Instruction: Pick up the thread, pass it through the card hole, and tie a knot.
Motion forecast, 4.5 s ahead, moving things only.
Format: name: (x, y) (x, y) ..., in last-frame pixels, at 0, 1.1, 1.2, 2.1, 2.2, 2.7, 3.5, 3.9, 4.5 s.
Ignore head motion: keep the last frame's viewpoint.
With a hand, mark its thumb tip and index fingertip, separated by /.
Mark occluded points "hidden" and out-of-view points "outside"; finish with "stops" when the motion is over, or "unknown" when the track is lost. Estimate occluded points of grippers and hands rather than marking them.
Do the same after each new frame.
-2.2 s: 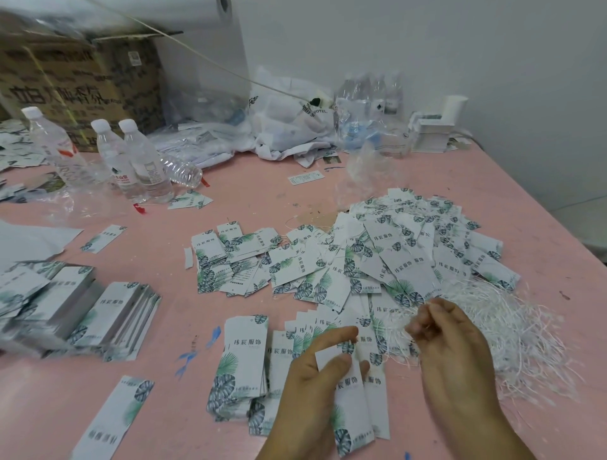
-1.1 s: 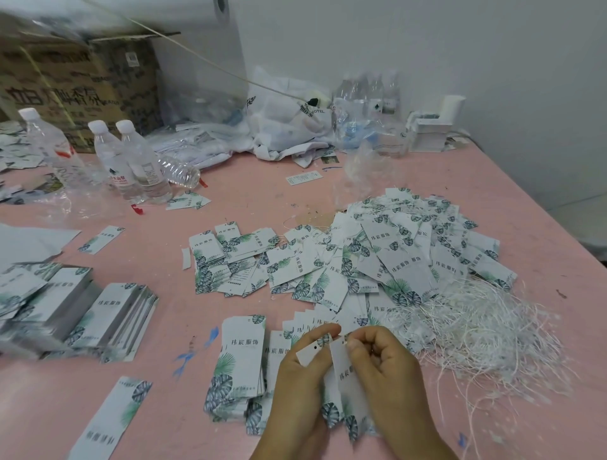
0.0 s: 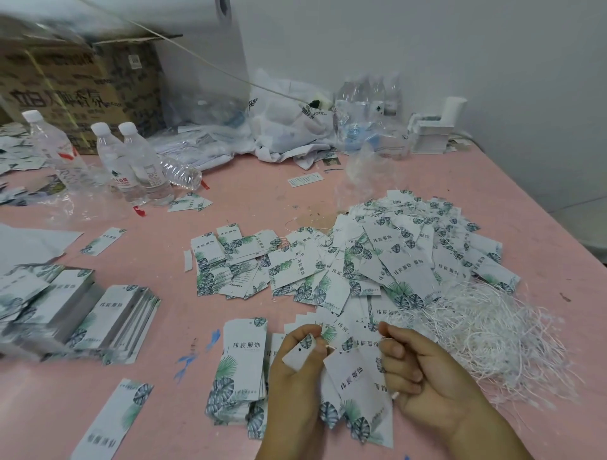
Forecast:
leaf-print paper tag: (358, 389) (366, 413) (366, 413) (360, 415) (364, 416) (383, 413) (364, 388) (373, 393) (356, 387)
leaf-print paper tag: (318, 372) (321, 364) (321, 364) (337, 384) (340, 383) (333, 385) (352, 397) (348, 390) (350, 392)
white thread: (351, 345) (343, 352) (344, 352) (343, 353) (347, 350) (345, 349) (350, 354) (350, 359) (344, 358)
left hand: (328, 341)/(324, 334) (343, 350)/(336, 335) (346, 350)/(337, 334) (343, 358)/(354, 352) (354, 358)/(356, 349) (320, 340)/(332, 349) (294, 332)/(303, 335) (320, 338)/(333, 343) (355, 386)/(355, 342)
right hand: (381, 334)/(376, 328) (341, 359)/(341, 357) (342, 358)/(342, 357) (345, 364)/(344, 360) (345, 361)/(345, 359) (352, 355)/(352, 346) (403, 347)/(404, 342) (373, 342)/(366, 331) (372, 337)/(359, 334)

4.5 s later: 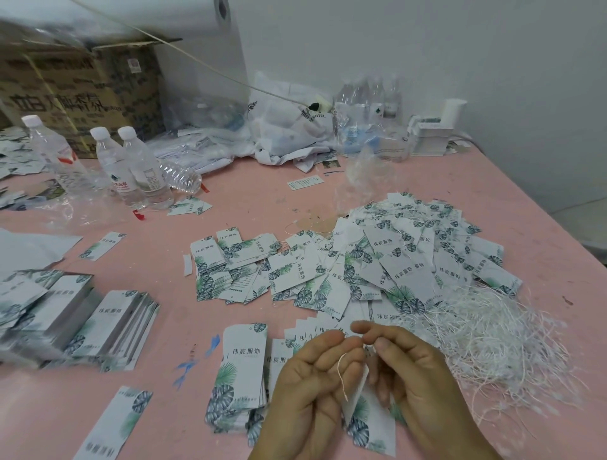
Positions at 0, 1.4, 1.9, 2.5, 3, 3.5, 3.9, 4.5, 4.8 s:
leaf-print paper tag: (357, 395) (349, 408) (344, 413) (348, 418) (348, 429) (350, 430) stops
white thread: (344, 365) (351, 366) (357, 354) (360, 364) (359, 368) (362, 375) (361, 378) (362, 374) (365, 374)
left hand: (356, 394)/(356, 349) (347, 365)/(342, 367) (350, 358)/(353, 361) (355, 366)/(368, 379) (365, 373)/(376, 390) (366, 379)/(370, 397) (368, 386)/(362, 401) (370, 381)/(370, 392) (377, 387)/(371, 389)
right hand: (373, 343)/(359, 340) (365, 359)/(360, 342) (365, 357)/(356, 343) (363, 353)/(358, 344) (356, 363)/(350, 355) (357, 368)/(349, 361) (363, 376)/(349, 370) (365, 375)/(356, 367) (365, 373)/(357, 366)

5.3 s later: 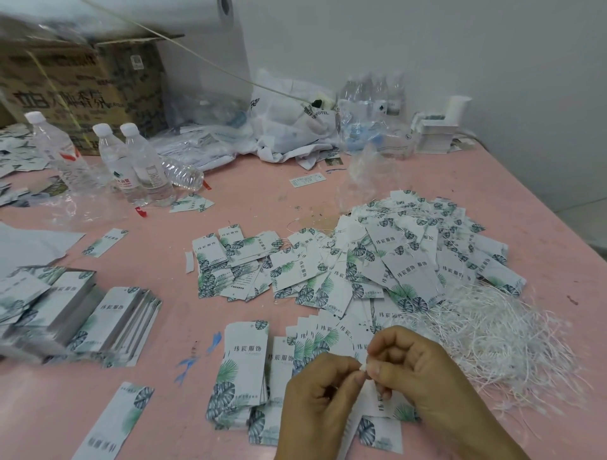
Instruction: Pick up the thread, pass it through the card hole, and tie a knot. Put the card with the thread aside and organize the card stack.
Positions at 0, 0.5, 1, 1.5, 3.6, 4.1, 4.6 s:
leaf-print paper tag: (353, 425) (349, 399) (375, 347) (373, 342) (415, 265) stops
leaf-print paper tag: hidden (345, 411) (377, 354) (376, 349) hidden hidden hidden
white thread: (364, 368) (321, 349) (322, 325) hidden hidden hidden hidden
left hand: (368, 375)/(369, 377) (311, 329)/(317, 336) (320, 333)/(322, 340) (353, 363)/(361, 352) unknown
right hand: (366, 373)/(366, 357) (347, 384)/(329, 348) (374, 366)/(355, 345) (372, 353)/(366, 328) unknown

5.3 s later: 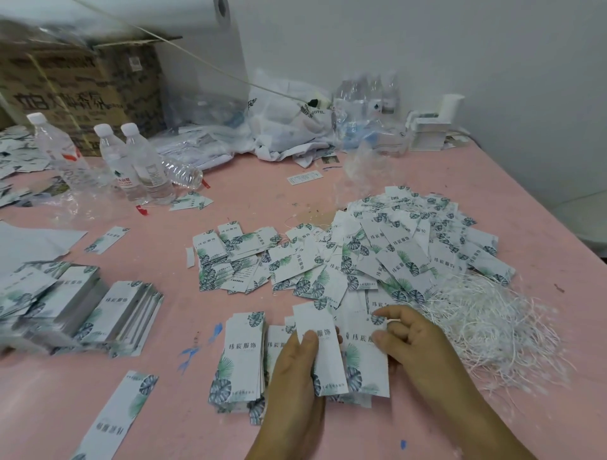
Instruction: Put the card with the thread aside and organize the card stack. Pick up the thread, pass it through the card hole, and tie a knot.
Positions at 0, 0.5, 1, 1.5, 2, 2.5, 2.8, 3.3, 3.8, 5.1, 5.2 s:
leaf-print paper tag: (321, 347) (344, 372) (328, 371) (331, 390) (340, 404) (340, 406) (338, 405) (335, 403) (335, 402) (351, 386) (352, 389)
leaf-print paper tag: (366, 356) (347, 375) (330, 373) (333, 392) (341, 406) (343, 409) (340, 408) (337, 405) (337, 404) (325, 379) (322, 377)
white thread: hidden hidden (417, 331) (455, 283) (356, 342) (360, 346) (359, 351) (360, 336) (345, 348) (355, 339) (352, 341)
left hand: (321, 335)/(332, 326) (355, 356)/(356, 334) (341, 356)/(331, 311) (344, 365)/(333, 341) (361, 354)/(360, 358) (363, 357)/(363, 367) (360, 354)/(361, 368) (352, 346)/(351, 362) (346, 346)/(350, 355) (331, 348)/(341, 332) (342, 355)/(342, 333)
right hand: (374, 333)/(370, 316) (353, 352)/(345, 319) (407, 331)/(406, 328) (458, 289)/(450, 282) (355, 340)/(348, 342) (365, 334)/(361, 339) (418, 302)/(411, 305) (362, 342)/(361, 327) (349, 351)/(342, 349) (351, 347)/(353, 348) (348, 350)/(350, 351)

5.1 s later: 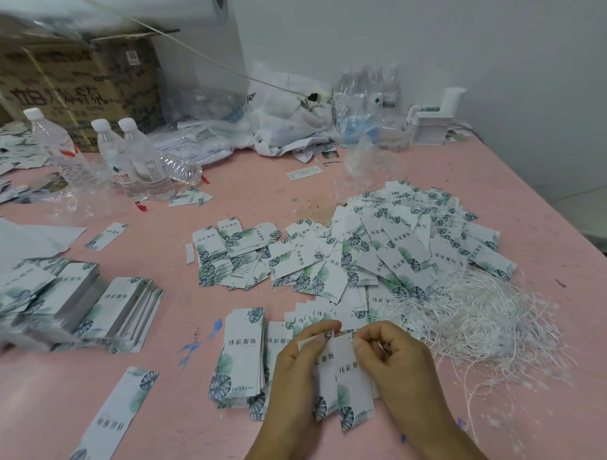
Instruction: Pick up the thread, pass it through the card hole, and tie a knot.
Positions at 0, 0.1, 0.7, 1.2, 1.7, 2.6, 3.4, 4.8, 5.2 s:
leaf-print paper tag: (351, 381) (351, 385) (364, 395) (360, 404) (363, 412) (368, 418) (354, 375) (385, 384) (382, 392)
leaf-print paper tag: (324, 375) (322, 373) (327, 372) (321, 369) (325, 372) (336, 377) (346, 377) (374, 382) (371, 387)
white thread: (355, 335) (351, 336) (345, 343) (340, 348) (340, 345) (346, 342) (351, 340) (368, 342) (353, 344)
left hand: (331, 344)/(341, 328) (342, 351)/(342, 329) (338, 338)/(331, 324) (339, 338)/(326, 323) (342, 339)/(334, 328) (345, 349)/(345, 348) (307, 326)/(320, 333) (337, 347)/(338, 337) (343, 350)/(344, 341)
right hand: (351, 343)/(353, 344) (348, 345)/(349, 347) (364, 328)/(353, 329) (353, 337)/(357, 324) (341, 347)/(341, 350) (342, 350)/(343, 353) (388, 315)/(372, 312) (389, 327)/(370, 311) (364, 339)/(353, 328)

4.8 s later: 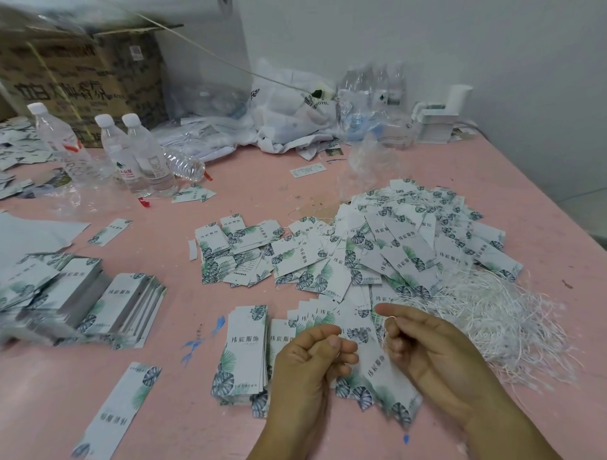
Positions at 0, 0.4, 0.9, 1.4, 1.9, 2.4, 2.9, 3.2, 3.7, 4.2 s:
leaf-print paper tag: (389, 384) (386, 392) (385, 391) (381, 393) (386, 394) (384, 396) (366, 393) (388, 343) (361, 350) (405, 228)
leaf-print paper tag: (377, 381) (375, 386) (374, 388) (374, 390) (378, 396) (378, 398) (359, 402) (376, 349) (357, 356) (402, 231)
white thread: (372, 341) (357, 343) (357, 346) (356, 350) (362, 355) (358, 351) (316, 341) (333, 322) hidden hidden
left hand: (341, 346)/(341, 336) (347, 349)/(348, 340) (352, 352)/(346, 336) (353, 356)/(344, 340) (366, 363)/(361, 353) (358, 350)/(354, 354) (311, 327)/(307, 323) (328, 328)/(327, 329) (362, 351)/(357, 341) (349, 354)/(366, 352)
right hand: (393, 326)/(374, 310) (368, 339)/(357, 326) (360, 341)/(355, 332) (358, 348)/(349, 339) (363, 358)/(361, 343) (358, 350)/(362, 336) (358, 387)/(348, 368) (374, 344)/(364, 326) (357, 346)/(344, 338) (410, 227)/(408, 238)

